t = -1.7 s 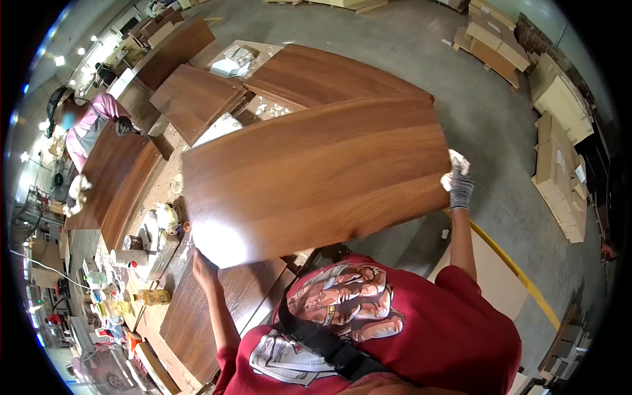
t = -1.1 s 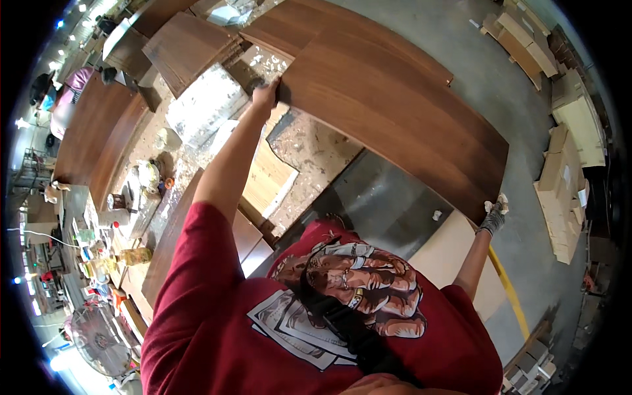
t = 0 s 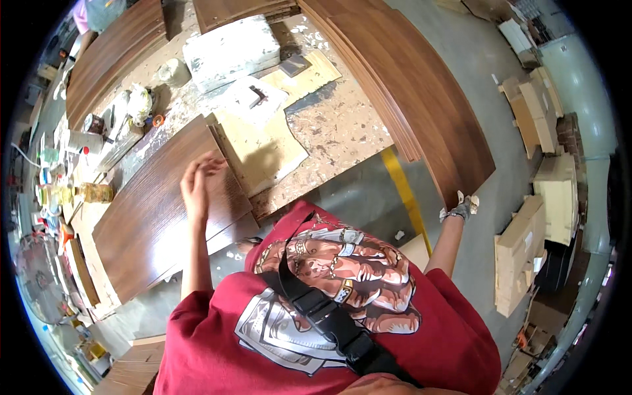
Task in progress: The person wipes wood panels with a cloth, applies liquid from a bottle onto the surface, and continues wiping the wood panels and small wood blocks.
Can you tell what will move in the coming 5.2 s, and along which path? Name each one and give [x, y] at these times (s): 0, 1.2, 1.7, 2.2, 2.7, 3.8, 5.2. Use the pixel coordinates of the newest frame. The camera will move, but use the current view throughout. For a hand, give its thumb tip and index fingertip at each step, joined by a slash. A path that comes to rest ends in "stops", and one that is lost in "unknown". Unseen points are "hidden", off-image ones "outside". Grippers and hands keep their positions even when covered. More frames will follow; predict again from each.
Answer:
brown wood panel: [425, 99] [414, 72] [413, 69] [401, 60] stops
stained white cloth: [464, 205] [460, 161] [456, 160] [487, 126] [453, 135] [436, 157] [338, 133]
left hand: [202, 166]/[212, 153] [195, 201]/[199, 195] [196, 200]/[200, 196] [194, 200]/[200, 198] [193, 200]/[199, 199] [190, 201]/[194, 203] [197, 200]/[203, 199]
right hand: [471, 195]/[472, 196] [459, 154]/[466, 158] [454, 150]/[461, 148] [477, 122]/[485, 122] [447, 139]/[453, 127] [444, 155]/[438, 152] [335, 122]/[321, 116]

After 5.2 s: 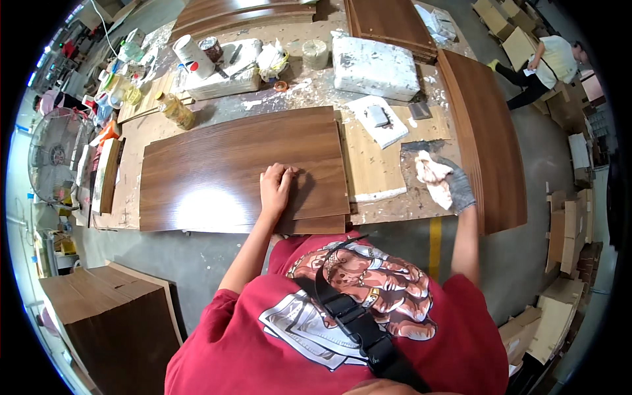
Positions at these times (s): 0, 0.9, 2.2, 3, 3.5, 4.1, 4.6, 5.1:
stained white cloth: [433, 178] [310, 134] [297, 141] [303, 130] [240, 178] [370, 180] [367, 190] [290, 177]
bottle of amber liquid with orange cap: [176, 111] [176, 111] [176, 111] [152, 151] [175, 177] [177, 182] [190, 182] [226, 186]
left hand: [289, 171]/[293, 173] [182, 182]/[192, 184] [177, 126]/[159, 119] [155, 154]/[147, 140] [181, 181]/[166, 165] [186, 189]/[171, 169] [202, 192]/[189, 164] [227, 208]/[229, 166]
right hand: [435, 168]/[426, 158] [304, 136]/[306, 127] [291, 135]/[296, 121] [295, 125]/[313, 111] [236, 180]/[240, 165] [360, 177]/[364, 168] [365, 178]/[368, 164] [284, 179]/[287, 162]

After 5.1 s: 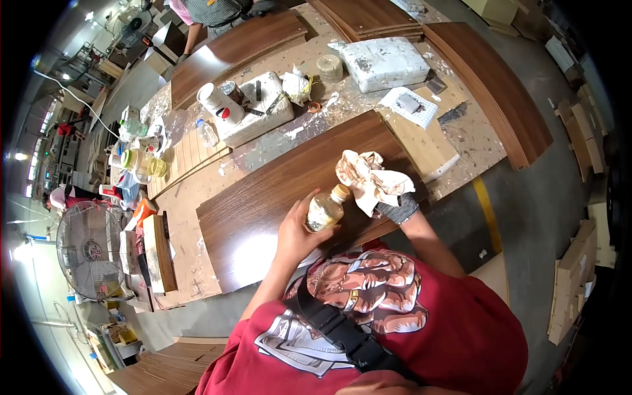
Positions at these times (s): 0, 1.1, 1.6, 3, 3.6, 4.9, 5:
stained white cloth: [371, 181] [355, 196] [357, 197] [383, 173] [363, 142] [392, 193] [365, 217]
bottle of amber liquid with orange cap: [326, 208] [329, 207] [328, 208] [243, 140] stops
left hand: [330, 230]/[318, 191] [326, 228]/[308, 204] [324, 227]/[307, 205] [248, 154]/[229, 150] [214, 251]/[206, 252] stops
right hand: [368, 185]/[362, 169] [349, 195]/[339, 186] [351, 199]/[342, 187] [383, 167]/[377, 156] [353, 146]/[349, 132] [377, 198]/[379, 178] [365, 225]/[362, 203]

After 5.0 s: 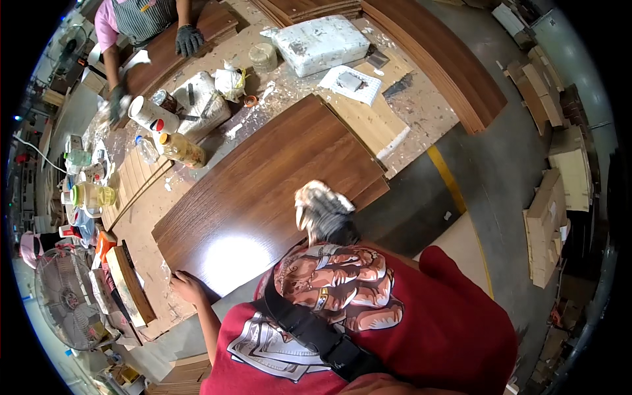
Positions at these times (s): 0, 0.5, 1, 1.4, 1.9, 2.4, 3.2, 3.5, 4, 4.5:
brown wood panel: [267, 194] [267, 194] [267, 194] [267, 194] [267, 194] [267, 194] [267, 194] [258, 183] [272, 182] [269, 194]
stained white cloth: [318, 207] [334, 206] [274, 227] [345, 150] [261, 266] [268, 253] [177, 235] [198, 254] [178, 217] [175, 219]
left hand: [177, 271]/[173, 273] [177, 271]/[172, 272] [179, 272]/[174, 272] [189, 297]/[181, 295] [217, 329]/[212, 326] [246, 344]/[241, 341] [222, 298]/[211, 299] [226, 294]/[213, 293] [223, 296]/[210, 288] [216, 303]/[205, 293]
right hand: [319, 216]/[312, 195] [328, 219]/[322, 199] [277, 251]/[257, 242] [328, 154]/[324, 135] [276, 271]/[259, 279] [288, 257]/[272, 270] [175, 238]/[161, 240] [201, 255]/[184, 252] [173, 218]/[160, 212] [173, 223]/[160, 213]

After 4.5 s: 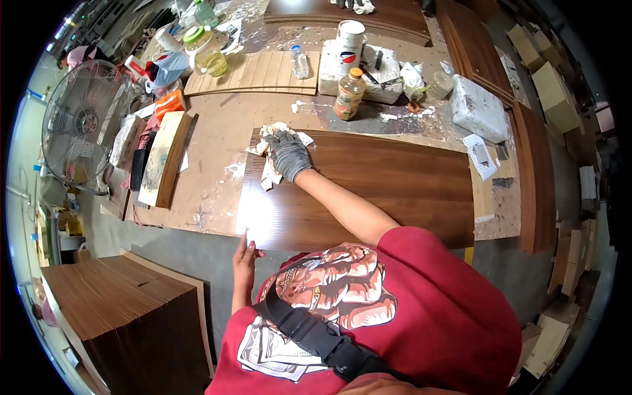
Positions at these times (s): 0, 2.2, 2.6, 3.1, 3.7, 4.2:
stained white cloth: [276, 150] [351, 220] [396, 232] [467, 238] [406, 178] [433, 138]
left hand: [252, 244]/[247, 229] [212, 207]/[217, 208] [346, 168]/[349, 160] [359, 183]/[359, 164] [278, 196]/[259, 185] [251, 221]/[240, 207]
right hand: [273, 152]/[267, 134] [334, 238]/[322, 218] [401, 238]/[412, 221] [472, 232]/[470, 223] [400, 186]/[393, 175] [430, 135]/[428, 124]

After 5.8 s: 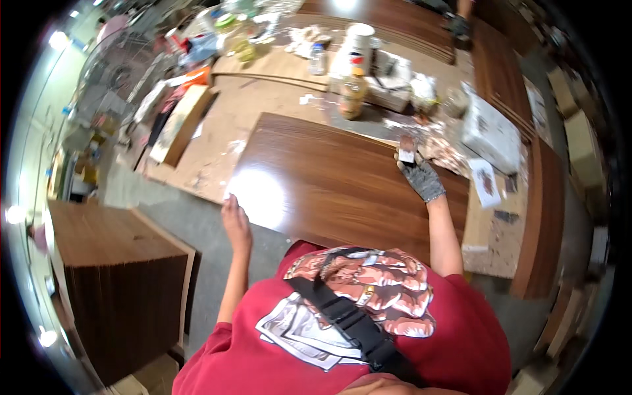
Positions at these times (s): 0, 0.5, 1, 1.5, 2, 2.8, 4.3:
brown wood panel: [351, 188] [343, 186] [343, 183] [340, 178] [336, 180] [331, 182] [342, 191]
small white sanding block: [407, 149] [281, 121] [258, 131] [237, 187] [227, 211] [266, 116] [267, 177]
left hand: [241, 209]/[234, 196] [239, 216]/[238, 218] [241, 213]/[249, 222] [246, 215]/[253, 222] [250, 219]/[255, 224] [249, 217]/[259, 223] [281, 194]/[274, 185]
right hand: [416, 154]/[405, 145] [286, 123]/[285, 117] [272, 136]/[268, 129] [254, 190]/[249, 182] [240, 217]/[239, 210] [275, 118]/[277, 113] [287, 184]/[280, 174]

